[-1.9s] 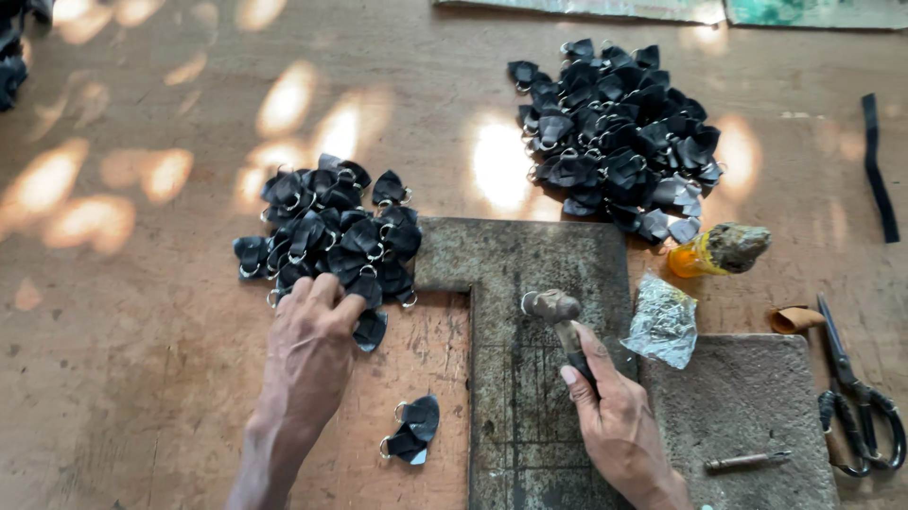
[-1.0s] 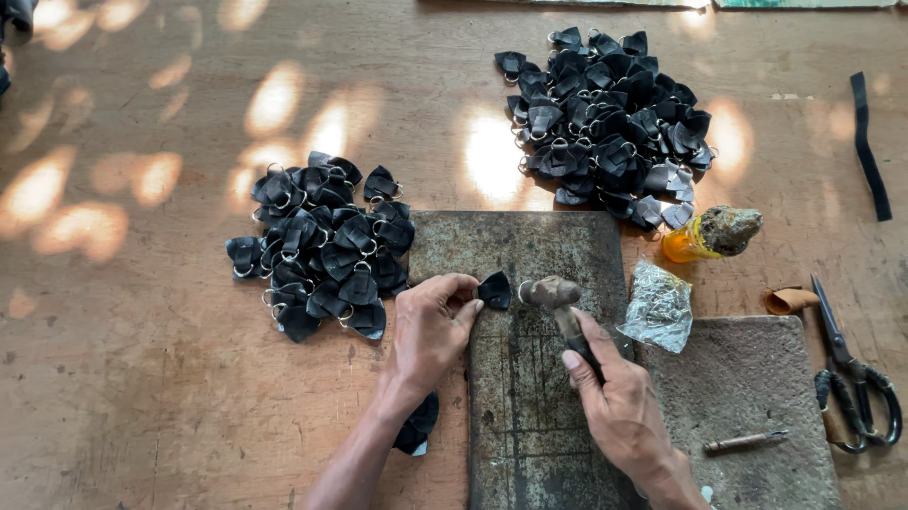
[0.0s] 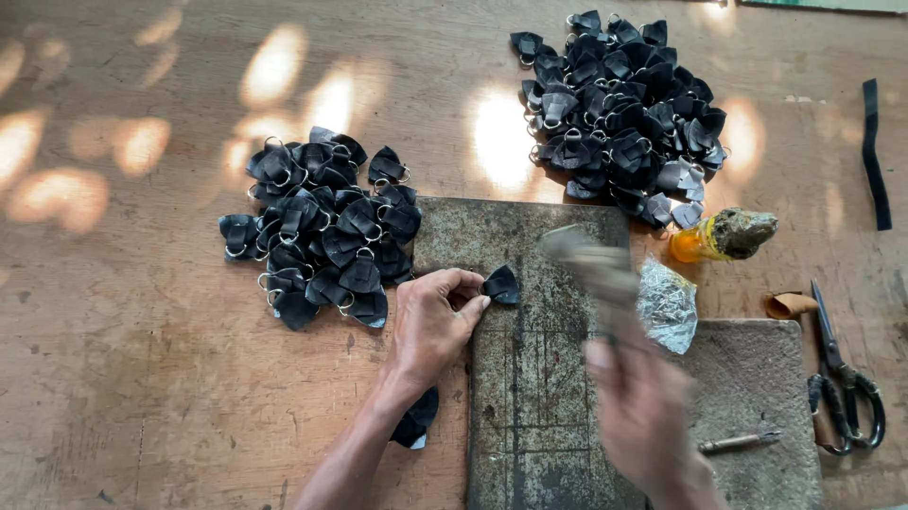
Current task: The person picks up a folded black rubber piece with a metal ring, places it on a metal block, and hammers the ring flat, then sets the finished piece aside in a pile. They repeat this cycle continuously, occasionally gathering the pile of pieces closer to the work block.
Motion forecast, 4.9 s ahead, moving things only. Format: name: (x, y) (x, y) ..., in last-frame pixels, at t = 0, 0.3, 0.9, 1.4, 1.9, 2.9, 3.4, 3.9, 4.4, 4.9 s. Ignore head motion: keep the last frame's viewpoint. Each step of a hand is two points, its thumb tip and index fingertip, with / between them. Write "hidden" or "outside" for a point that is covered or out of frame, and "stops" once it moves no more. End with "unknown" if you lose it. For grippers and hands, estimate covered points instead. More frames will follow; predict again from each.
ball-peen hammer: (607, 290) (693, 304) (576, 297) (575, 305) (566, 316) (728, 343) (817, 333) (678, 299) (590, 294) (565, 323)
folded black piece with metal ring: (498, 286) (498, 287) (497, 285) (425, 394) stops
folded black piece with metal ring: hidden hidden hidden (400, 221) (407, 222) (496, 265) (500, 275) (500, 275) (481, 339) (450, 405)
left hand: (487, 299)/(483, 280) (486, 298)/(484, 279) (481, 301)/(480, 281) (408, 384)/(418, 342) (383, 217)/(408, 201) (484, 283)/(470, 242) (483, 286)/(469, 244) (483, 287)/(464, 246) (470, 346)/(468, 327) (352, 262)/(370, 241)
right hand: (592, 344)/(594, 286) (688, 382)/(682, 337) (568, 352)/(582, 287) (576, 355)/(584, 298) (568, 357)/(579, 304) (670, 401)/(679, 358) (739, 407)/(771, 346) (630, 364)/(652, 296) (591, 352)/(604, 295) (569, 371)/(579, 320)

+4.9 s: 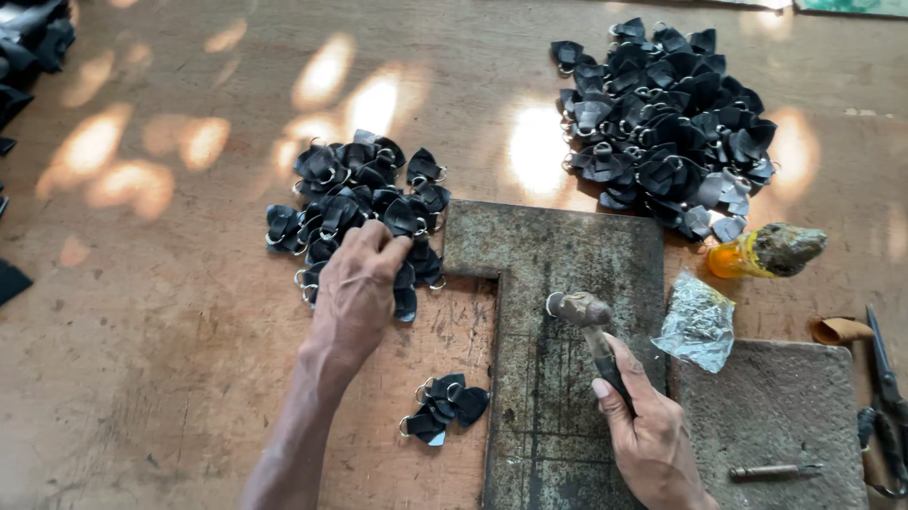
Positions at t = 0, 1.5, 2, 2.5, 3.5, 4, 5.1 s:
ball-peen hammer: (593, 334) (626, 309) (635, 286) (634, 306) (607, 323) (610, 324) (694, 311)
folded black piece with metal ring: (393, 248) (523, 285) (523, 283) (522, 278) (475, 373) stops
folded black piece with metal ring: hidden hidden hidden hidden (430, 219) (525, 275) (536, 290)
left hand: (385, 261)/(404, 242) (510, 292)/(510, 276) (510, 291)/(507, 282) (509, 289)/(506, 278) (408, 232)/(423, 219) (506, 280)/(511, 274) (521, 300)/(519, 281)
right hand: (595, 383)/(608, 332) (607, 366)/(613, 315) (615, 350)/(638, 292) (608, 358)/(615, 309) (607, 370)/(622, 318) (611, 375)/(622, 322) (682, 395)/(698, 345)

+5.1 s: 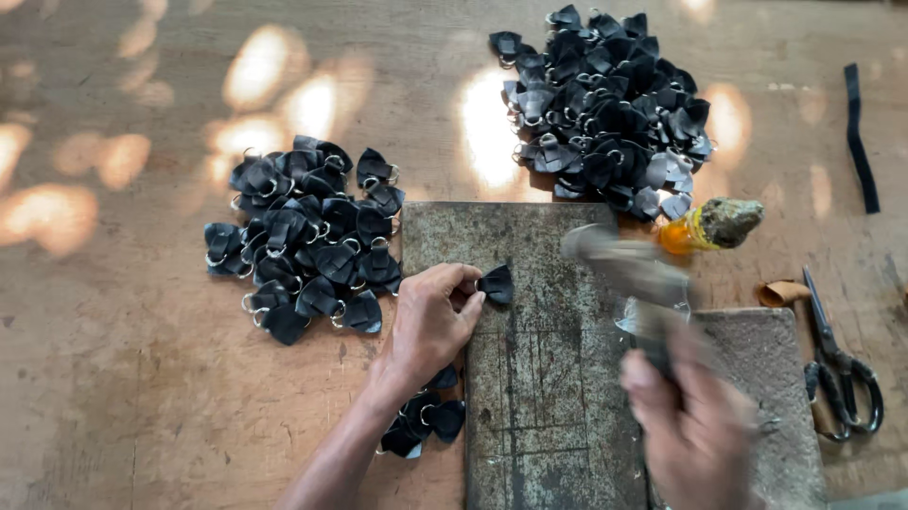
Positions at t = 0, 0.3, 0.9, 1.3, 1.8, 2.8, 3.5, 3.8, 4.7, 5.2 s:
ball-peen hammer: (645, 290) (557, 290) (546, 305) (581, 318) (570, 317) (573, 320) (547, 308) (778, 328) (580, 297) (568, 318)
folded black piece with metal ring: (495, 285) (494, 284) (495, 284) (433, 394) (436, 408) (436, 408) (436, 408) (436, 408) (436, 408) hidden
folded black piece with metal ring: hidden hidden hidden hidden (349, 245) (495, 284) (492, 281) (496, 288) (490, 307) (439, 379)
left hand: (482, 296)/(478, 277) (483, 293)/(480, 273) (481, 292)/(480, 274) (414, 389)/(419, 382) (341, 260)/(352, 224) (479, 293)/(482, 285) (481, 295)/(473, 257) (482, 298)/(473, 255) (478, 323)/(475, 277) (387, 212)/(401, 193)
right hand: (641, 373)/(652, 322) (563, 346)/(555, 310) (560, 347)/(563, 293) (581, 364)/(590, 311) (575, 365)/(583, 316) (580, 369)/(585, 322) (573, 358)/(568, 304) (707, 386)/(728, 336) (585, 356)/(593, 301) (572, 362)/(582, 312)

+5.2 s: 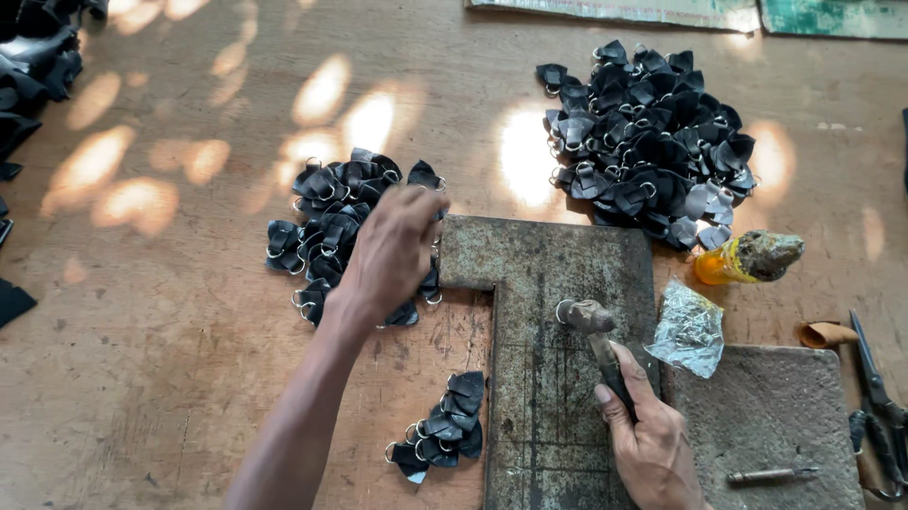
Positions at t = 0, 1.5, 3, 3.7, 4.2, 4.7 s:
ball-peen hammer: (597, 340) (603, 339) (721, 367) (685, 331) (635, 318) (604, 336)
folded black piece with metal ring: (423, 177) (509, 290) (524, 305) (524, 306) (524, 305) (465, 387)
left hand: (430, 225)/(443, 208) (492, 298)/(502, 278) (507, 313)/(500, 273) (507, 315)/(497, 274) (507, 315)/(497, 273) (444, 388)/(456, 364)
right hand: (599, 384)/(613, 335) (602, 382)/(616, 338) (695, 427)/(712, 368) (653, 383)/(654, 340) (617, 379)/(621, 329) (606, 380)/(620, 335)

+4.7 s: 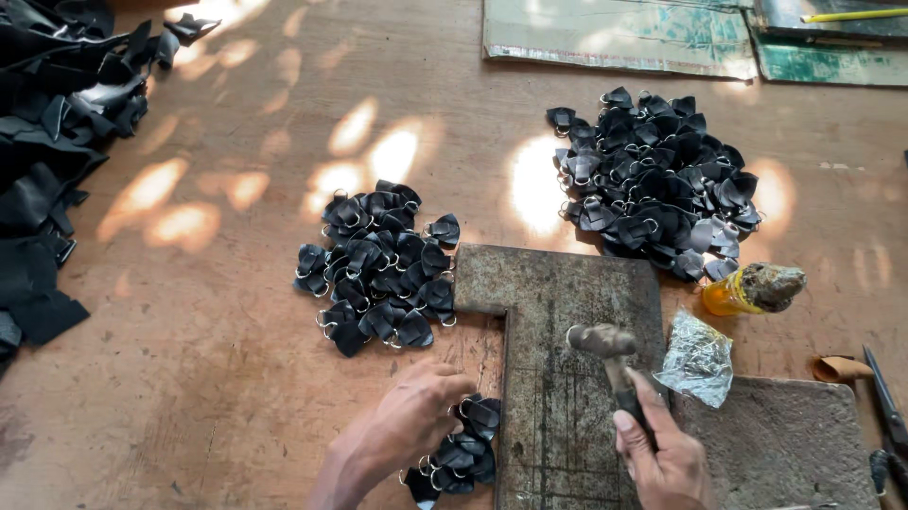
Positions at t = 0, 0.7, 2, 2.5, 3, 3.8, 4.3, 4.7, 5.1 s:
ball-peen hammer: (614, 367) (606, 366) (662, 384) (748, 366) (729, 392) (611, 373) stops
folded black piece with metal ring: (443, 229) (449, 222) (547, 341) (547, 342) (547, 341) (497, 417) stops
folded black piece with metal ring: hidden hidden hidden hidden hidden (443, 291) (489, 301) (533, 322) (538, 320)
left hand: (459, 413)/(470, 389) (442, 231)/(434, 221) (529, 351)/(523, 302) (530, 351)/(523, 303) (530, 353)/(519, 311) (438, 294)/(450, 271) (484, 295)/(489, 295) (519, 320)/(518, 309) (520, 331)/(530, 303)
right hand: (617, 410)/(630, 366) (613, 410)/(627, 365) (651, 436)/(659, 386) (705, 426)/(720, 378) (656, 413)/(665, 368) (611, 420)/(626, 376) (612, 425)/(624, 375) (615, 427)/(625, 376) (621, 424)/(628, 373)

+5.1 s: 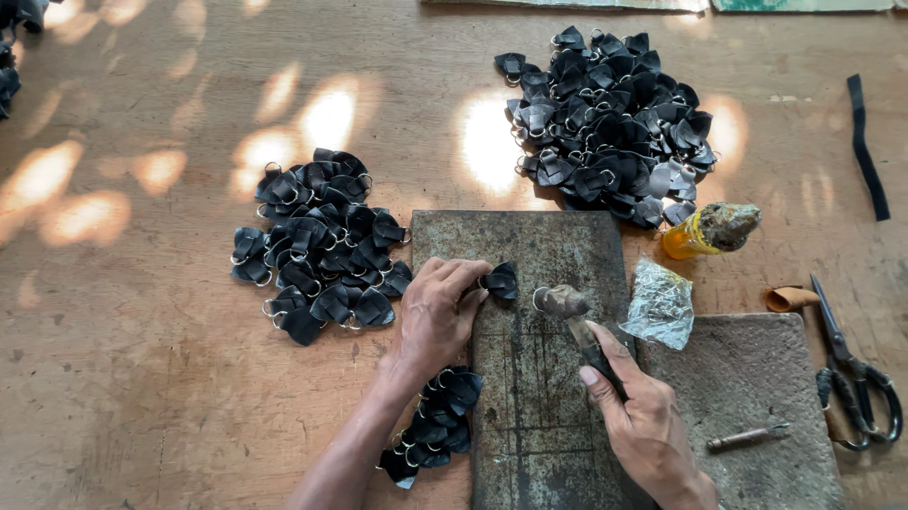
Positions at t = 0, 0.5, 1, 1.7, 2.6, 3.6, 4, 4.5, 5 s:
ball-peen hammer: (577, 326) (562, 321) (617, 299) (590, 307) (576, 327) (580, 330) (636, 320) (617, 299) (624, 290)
folded black piece with metal ring: (499, 280) (509, 295) (510, 299) (506, 301) hidden hidden hidden hidden hidden
left hand: (482, 294)/(489, 265) (494, 308)/(481, 260) (496, 308)/(480, 259) (495, 313)/(481, 262) (379, 220)/(393, 212) (484, 302)/(484, 250) (490, 305)/(473, 242) stops
right hand: (587, 373)/(592, 323) (582, 373)/(586, 318) (602, 360)/(611, 304) (596, 358)/(606, 303) (582, 374)/(591, 321) (585, 377)/(593, 329) (641, 383)/(644, 322) (635, 370)/(637, 309) (635, 353)/(638, 295)

